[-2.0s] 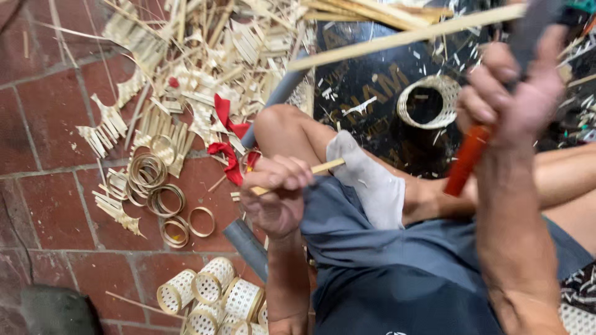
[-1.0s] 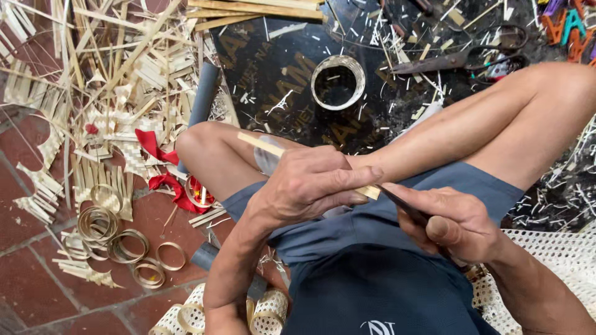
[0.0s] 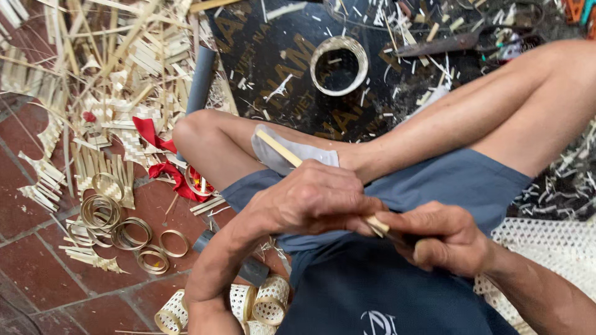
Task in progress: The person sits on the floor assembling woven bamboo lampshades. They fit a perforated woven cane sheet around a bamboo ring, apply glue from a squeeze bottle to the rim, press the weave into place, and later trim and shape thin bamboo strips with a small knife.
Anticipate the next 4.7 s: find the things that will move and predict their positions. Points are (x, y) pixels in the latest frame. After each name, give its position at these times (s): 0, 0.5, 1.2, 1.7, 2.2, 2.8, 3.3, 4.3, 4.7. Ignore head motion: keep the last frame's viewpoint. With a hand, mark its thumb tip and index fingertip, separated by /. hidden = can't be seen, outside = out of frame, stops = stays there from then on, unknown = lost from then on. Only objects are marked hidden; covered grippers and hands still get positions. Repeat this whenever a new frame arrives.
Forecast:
red-handled knife: (421, 247) (387, 195) (461, 22) outside outside stops
long grey plastic pipe: (198, 90) (198, 90) (198, 90) (197, 83) (196, 76) (168, 15) (298, 81) (273, 105) (244, 129)
thin bamboo strip: (321, 182) (337, 165) (185, 48) outside outside (339, 43) (425, 141) (287, 135) (237, 79)
left hand: (366, 232)/(378, 211) (331, 147)/(329, 134) (102, 2)/(118, 8) outside (204, 47)/(190, 43) (161, 49)/(156, 8) (259, 99)/(303, 102) (251, 118)/(284, 123) (209, 134)/(253, 113)
right hand: (425, 256)/(382, 216) (386, 193)/(342, 148) (353, 83)/(343, 47) outside outside (444, 48)/(415, 48) (558, 145)/(536, 149) (325, 171)/(314, 153) (272, 54)/(270, 62)

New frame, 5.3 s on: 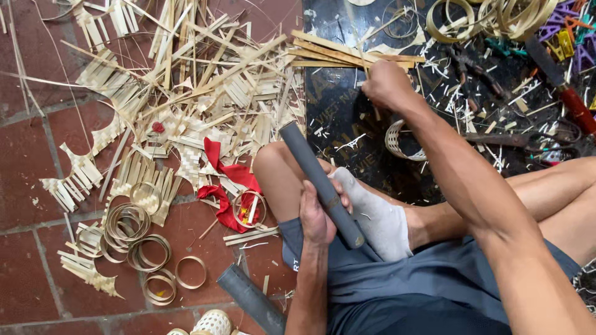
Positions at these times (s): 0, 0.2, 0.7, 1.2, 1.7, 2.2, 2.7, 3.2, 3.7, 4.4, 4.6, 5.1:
red-handled knife: (563, 87) (563, 87) (563, 87) (563, 87) (563, 87) (563, 87) (563, 87) (563, 87) (567, 85) outside (537, 263) (499, 291)
long grey plastic pipe: (321, 185) (335, 175) (408, 197) (404, 204) (376, 214) (344, 130) (335, 150) stops
thin split bamboo strip: (367, 74) (435, 86) (503, 191) (519, 230) (444, 157) hidden hidden hidden hidden hidden hidden hidden
thin bamboo strip: hidden hidden hidden hidden hidden (348, 60) (339, 71) (359, 143) (410, 154) (402, 167) (411, 183) (424, 201)
left hand: (304, 184)/(327, 171) (321, 175)/(341, 167) (373, 193)/(390, 193) (363, 197)/(393, 197) (341, 208)/(373, 206) (342, 142)/(344, 116) (308, 87)/(313, 73) (354, 131)/(363, 115) (410, 159)/(417, 152) (443, 208)/(444, 195) (451, 234)/(452, 220) (460, 259)/(460, 247)
right hand: (365, 82)/(372, 88) (399, 106)/(399, 110) (431, 189)/(430, 189) (565, 223)/(530, 215) (484, 121)/(470, 129) (388, 69)/(398, 67) (400, 94)/(399, 101) (488, 140)/(501, 131) (573, 60)/(586, 53) (593, 155)/(559, 139) (569, 267)/(500, 230) (501, 310)/(468, 258)

